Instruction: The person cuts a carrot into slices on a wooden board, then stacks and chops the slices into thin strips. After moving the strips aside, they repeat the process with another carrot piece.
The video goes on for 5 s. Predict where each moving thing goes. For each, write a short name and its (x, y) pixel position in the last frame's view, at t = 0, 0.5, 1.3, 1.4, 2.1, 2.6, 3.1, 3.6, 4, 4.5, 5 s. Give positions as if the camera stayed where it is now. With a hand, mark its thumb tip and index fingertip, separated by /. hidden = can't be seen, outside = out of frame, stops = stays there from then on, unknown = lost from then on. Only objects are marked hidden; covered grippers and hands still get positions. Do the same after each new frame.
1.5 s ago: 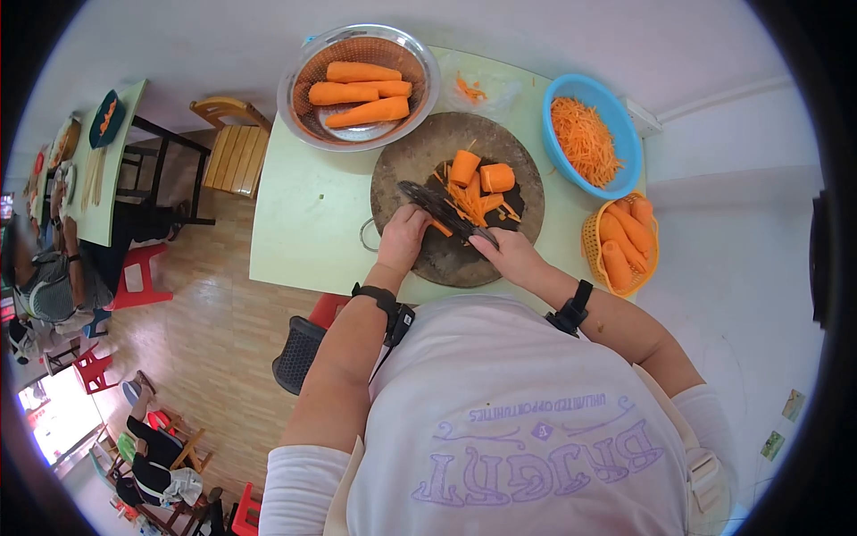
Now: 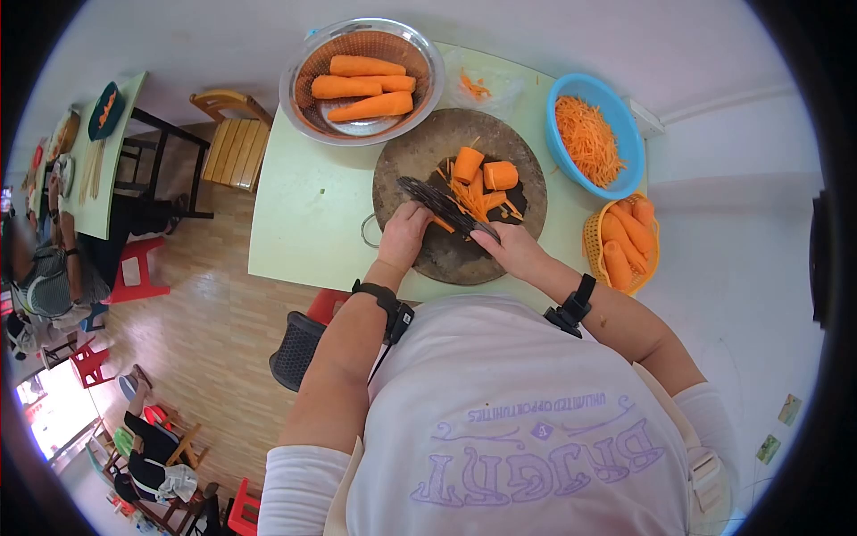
dark cleaver knife: (442, 206) (442, 197) (453, 208) (454, 208) (450, 211) (446, 213) (447, 211) (452, 216) (453, 214) (456, 214) (462, 213)
right hand: (473, 236)/(480, 231) (470, 228)/(475, 233) (483, 240)/(497, 243) (485, 240)/(497, 245) (481, 242)/(496, 245) (476, 244)/(492, 249) (475, 246)/(493, 248) (480, 248)/(497, 252) (484, 247)/(500, 250) (484, 248)/(499, 252) (491, 244)/(506, 247)

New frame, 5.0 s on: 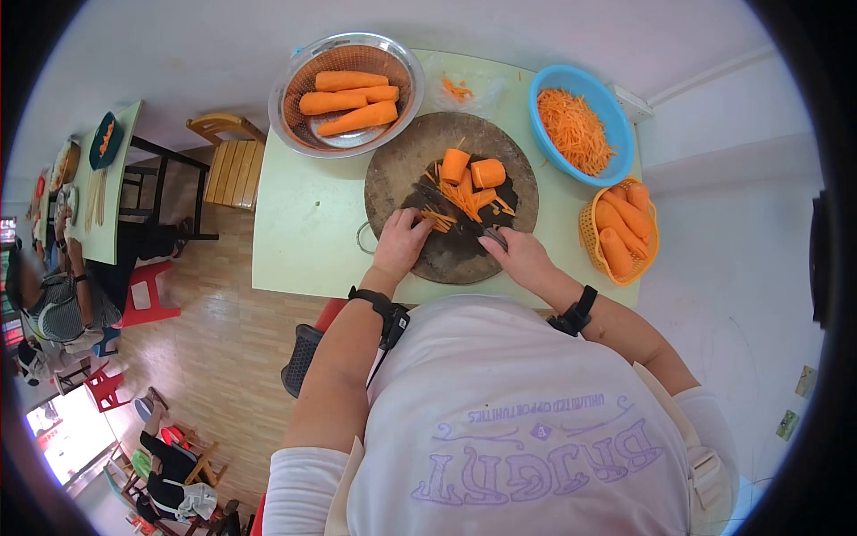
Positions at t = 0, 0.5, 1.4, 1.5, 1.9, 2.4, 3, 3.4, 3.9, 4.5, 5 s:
dark cleaver knife: (453, 213) (446, 218) (446, 218) (445, 218) (444, 217) (440, 212) (437, 218) (437, 217) (439, 204) (434, 217) (447, 205)
right hand: (483, 241)/(499, 243) (475, 249)/(494, 253) (476, 250)/(494, 253) (475, 250)/(494, 253) (473, 251)/(491, 254) (470, 243)/(489, 245) (467, 248)/(484, 249) (465, 251)/(482, 252) (466, 237)/(480, 235) (466, 246)/(481, 246) (482, 232)/(500, 236)

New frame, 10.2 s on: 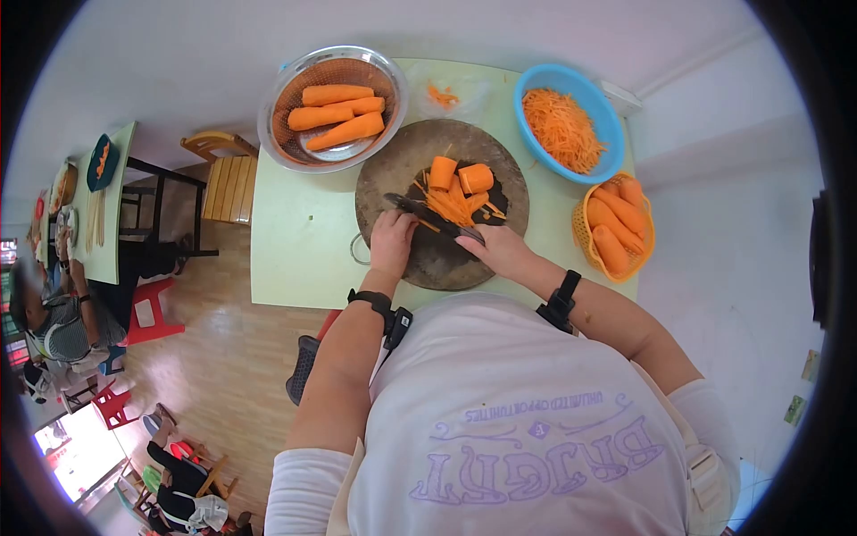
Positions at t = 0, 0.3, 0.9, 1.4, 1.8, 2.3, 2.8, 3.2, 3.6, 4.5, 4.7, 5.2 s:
dark cleaver knife: (428, 217) (428, 217) (428, 220) (428, 221) (425, 219) (471, 194) (465, 240) (466, 246) (473, 268) (472, 264) (475, 262) (482, 262)
thick carrot chunk: (475, 178) (475, 178) (475, 178) (475, 178) (475, 178) (475, 178) (475, 178) (475, 178) (475, 178) (476, 183) (481, 180) (487, 164)
left hand: (414, 223)/(413, 220) (414, 227)/(413, 223) (409, 233)/(414, 224) (408, 235)/(416, 222) (409, 233)/(416, 224) (429, 217)/(427, 213) (428, 217)/(434, 206) (470, 252)/(473, 237) (488, 270)/(493, 260) (466, 190)/(484, 164) (472, 190)/(487, 160) (484, 176)/(492, 146)
right hand: (459, 242)/(475, 239) (460, 242)/(469, 235) (462, 246)/(476, 243) (461, 247)/(477, 246) (457, 245)/(475, 245) (505, 230)/(512, 234) (507, 269)/(522, 258) (498, 274)/(507, 259) (498, 288)/(507, 270) (517, 300)/(525, 284) stops

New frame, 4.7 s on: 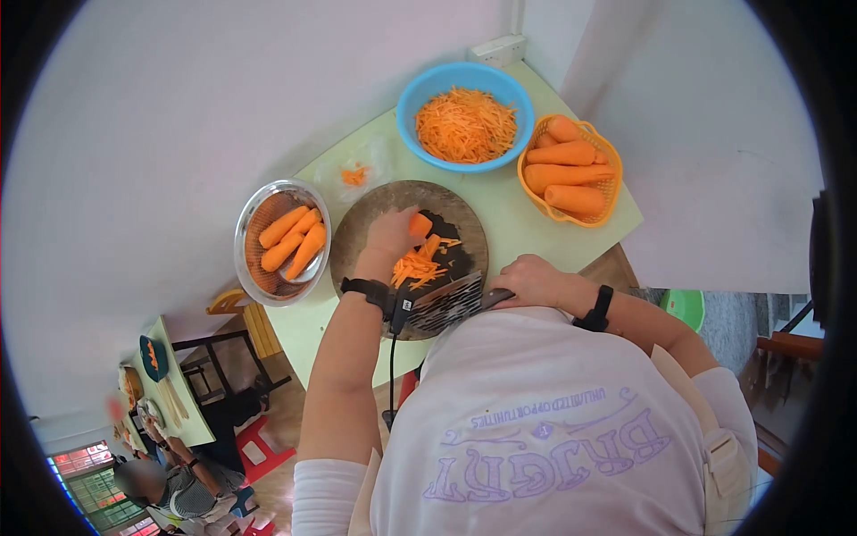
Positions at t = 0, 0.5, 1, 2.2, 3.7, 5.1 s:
dark cleaver knife: (442, 303) (448, 299) (448, 302) (450, 305) (438, 283) (399, 291)
flat carrot piece: (428, 248) (428, 248) (429, 245) (404, 299) (402, 300) (406, 292)
left hand: (416, 240)/(414, 206) (419, 220)/(408, 193) (429, 243)/(425, 235) (400, 237)/(405, 232) (390, 312)/(390, 306) (401, 303)/(398, 297)
right hand: (498, 311)/(499, 293) (502, 307)/(504, 289) (500, 309)/(502, 290) (499, 309)/(503, 292) (481, 291)/(490, 280) (433, 296)/(451, 288)

